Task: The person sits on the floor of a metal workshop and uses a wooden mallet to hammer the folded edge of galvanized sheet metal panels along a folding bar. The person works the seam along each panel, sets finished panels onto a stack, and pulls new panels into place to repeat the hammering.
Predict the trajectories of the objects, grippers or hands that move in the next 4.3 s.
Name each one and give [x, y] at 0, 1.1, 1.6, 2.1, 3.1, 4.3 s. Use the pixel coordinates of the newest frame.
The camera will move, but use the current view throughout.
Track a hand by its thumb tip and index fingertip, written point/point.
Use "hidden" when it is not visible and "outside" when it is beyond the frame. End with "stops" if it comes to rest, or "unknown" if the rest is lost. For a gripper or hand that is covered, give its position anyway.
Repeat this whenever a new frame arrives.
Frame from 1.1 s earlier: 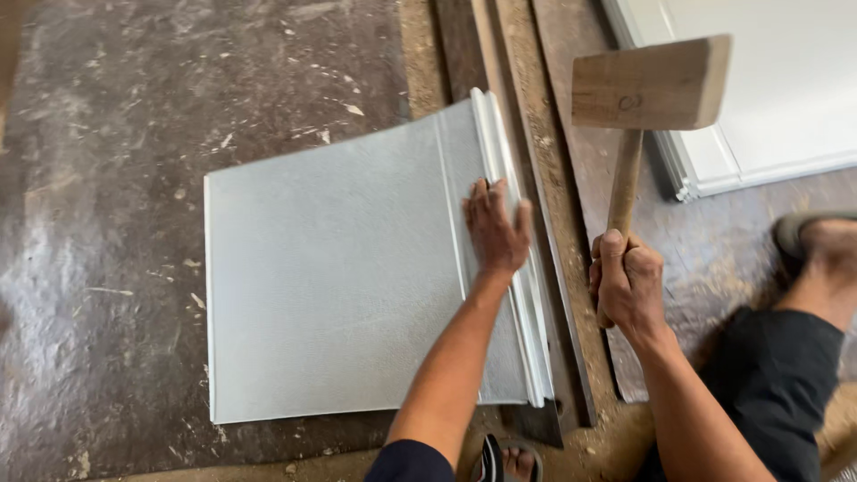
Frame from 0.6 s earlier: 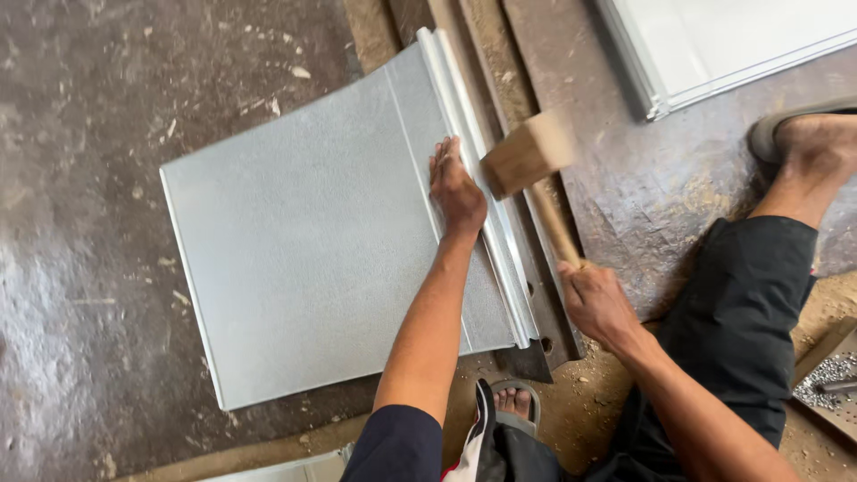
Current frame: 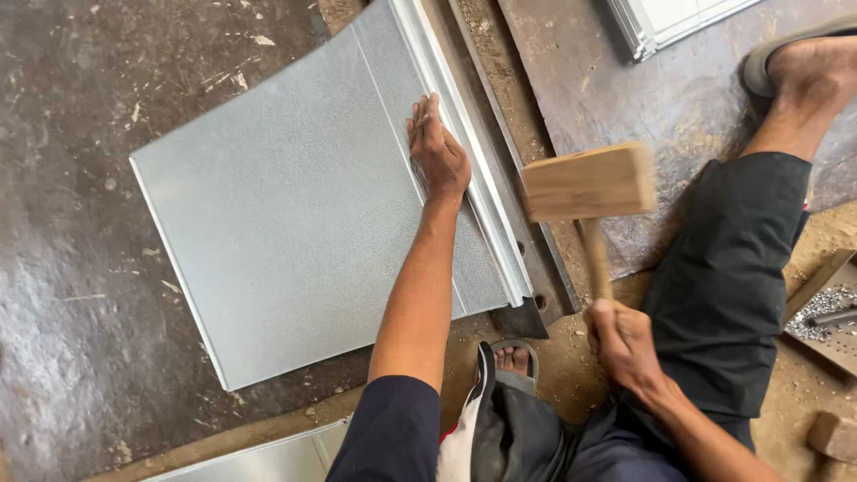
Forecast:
wooden mallet: [589, 208] [621, 67] [518, 36] outside outside [568, 98]
right hand: [607, 302]/[596, 334] [580, 195]/[571, 226] [548, 128]/[538, 166] [527, 82]/[521, 114] [505, 44]/[502, 80] [573, 190]/[563, 222]

